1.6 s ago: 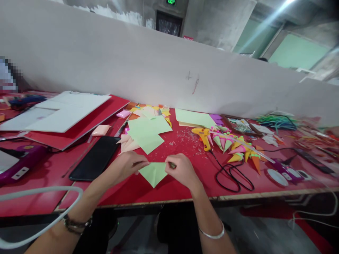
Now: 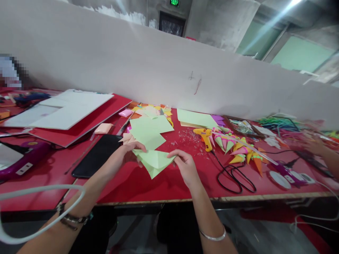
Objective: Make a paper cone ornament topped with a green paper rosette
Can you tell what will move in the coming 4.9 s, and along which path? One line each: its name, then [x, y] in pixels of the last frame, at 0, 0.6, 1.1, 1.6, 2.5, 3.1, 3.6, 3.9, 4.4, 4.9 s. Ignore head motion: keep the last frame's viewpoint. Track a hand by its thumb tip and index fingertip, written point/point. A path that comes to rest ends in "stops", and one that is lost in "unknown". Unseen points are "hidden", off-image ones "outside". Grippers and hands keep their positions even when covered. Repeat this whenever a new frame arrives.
light green folding paper: [154, 162] [156, 169] [154, 166] [155, 167] [161, 152] [153, 151] [157, 152] [155, 153] [158, 147] [159, 147]
left hand: [137, 145]/[144, 152] [156, 161]/[156, 164] [150, 155]/[148, 161] [150, 157]/[150, 159] [143, 147]/[148, 149] [152, 157]/[151, 162] [149, 153]/[139, 161] [146, 157]/[139, 165] [151, 155]/[151, 156] [156, 153]/[158, 154]
right hand: [174, 158]/[168, 158] [161, 161]/[156, 160] [173, 160]/[172, 164] [165, 162]/[161, 166] [172, 151]/[169, 156] [161, 157]/[163, 148] [175, 150]/[175, 141] [176, 160]/[164, 152] [170, 151]/[168, 154] [164, 154]/[163, 156]

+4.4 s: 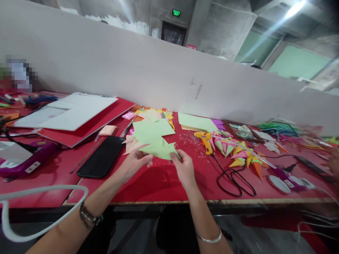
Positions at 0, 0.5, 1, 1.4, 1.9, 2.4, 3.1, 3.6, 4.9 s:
light green folding paper: [160, 149] [162, 149] [161, 151] [162, 152] [163, 153] [159, 157] [157, 156] [159, 158] [156, 167]
left hand: [154, 156]/[154, 158] [159, 155]/[160, 156] [159, 156]/[159, 156] [160, 159]/[162, 158] [160, 160]/[160, 158] [163, 161]/[161, 156] [162, 158]/[163, 154] [164, 163]/[165, 160] [157, 158]/[148, 169]
right hand: [172, 153]/[170, 156] [166, 156]/[165, 157] [163, 158]/[161, 160] [162, 160]/[161, 159] [163, 161]/[160, 160] [161, 166]/[157, 162] [168, 156]/[170, 159] [165, 161]/[163, 159] [157, 167]/[165, 176]

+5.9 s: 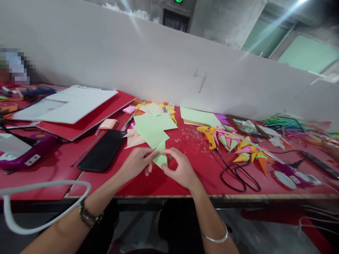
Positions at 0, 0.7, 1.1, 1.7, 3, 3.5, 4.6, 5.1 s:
light green folding paper: [160, 157] [162, 159] [166, 160] [165, 156] [166, 153] [166, 152] [170, 163] [169, 160]
left hand: [161, 152]/[156, 163] [160, 152]/[153, 165] [162, 153]/[159, 170] [163, 156]/[160, 165] [162, 155]/[160, 167] [166, 161]/[163, 168] [170, 167]/[164, 176] [166, 158]/[159, 169]
right hand: [163, 165]/[160, 154] [168, 165]/[161, 157] [165, 156]/[163, 158] [166, 154]/[166, 163] [167, 158]/[164, 160] [168, 155]/[172, 154] [171, 152]/[165, 158] [168, 156]/[171, 161]

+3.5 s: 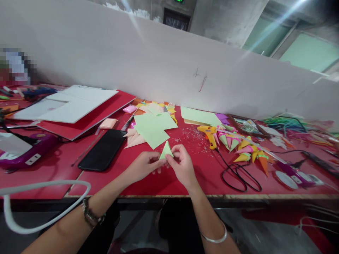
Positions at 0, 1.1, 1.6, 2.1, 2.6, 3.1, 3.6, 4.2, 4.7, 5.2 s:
light green folding paper: [166, 152] [170, 163] [169, 160] [161, 158] [160, 163] [157, 165] [155, 161] [178, 141] stops
left hand: [167, 160]/[163, 168] [170, 167]/[165, 176] [166, 157]/[159, 169] [167, 163]/[156, 180] [162, 154]/[156, 163] [161, 153]/[158, 159] [156, 148]/[154, 156] [142, 142]/[145, 144] [144, 142]/[146, 145] [146, 143]/[148, 147]
right hand: [168, 155]/[172, 153] [171, 152]/[165, 158] [168, 156]/[172, 160] [170, 154]/[169, 161] [163, 163]/[165, 170] [156, 166]/[157, 172] [155, 161]/[159, 167] [177, 139]/[180, 135] [147, 141]/[153, 135] unknown

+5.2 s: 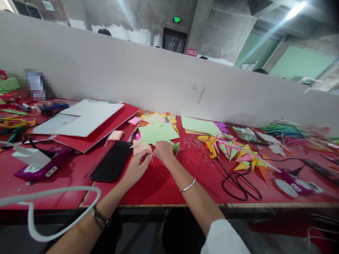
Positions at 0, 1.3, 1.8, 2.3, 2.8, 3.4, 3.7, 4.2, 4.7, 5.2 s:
left hand: [152, 155]/[154, 158] [169, 192]/[174, 179] [172, 190]/[173, 164] [173, 196]/[172, 165] [173, 193]/[174, 165] [173, 193]/[175, 169] [173, 196]/[175, 176] [171, 195]/[178, 182] [170, 196]/[177, 178] [167, 198]/[176, 178]

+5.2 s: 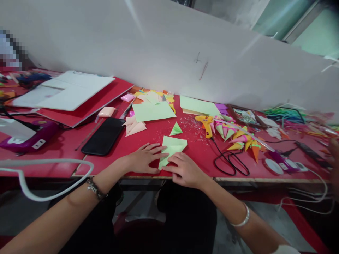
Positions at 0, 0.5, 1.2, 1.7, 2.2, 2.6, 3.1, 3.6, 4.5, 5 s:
light green folding paper: [171, 150] [172, 150] [161, 154] [164, 162] stops
left hand: [159, 172]/[169, 155] [159, 172]/[170, 155] [167, 186]/[173, 165] [148, 171]/[155, 169] [154, 173]/[157, 170] [154, 169]/[147, 170] [150, 168]/[140, 171] [146, 167]/[162, 164] [129, 173]/[147, 173] [127, 176]/[145, 173]
right hand: [173, 173]/[163, 169] [194, 157]/[186, 151] [175, 178]/[169, 168] [167, 185]/[166, 173] [167, 173]/[163, 172] [163, 168]/[166, 167] [166, 163]/[172, 169] [170, 163]/[173, 164] [174, 176]/[160, 170] [188, 174]/[177, 169]

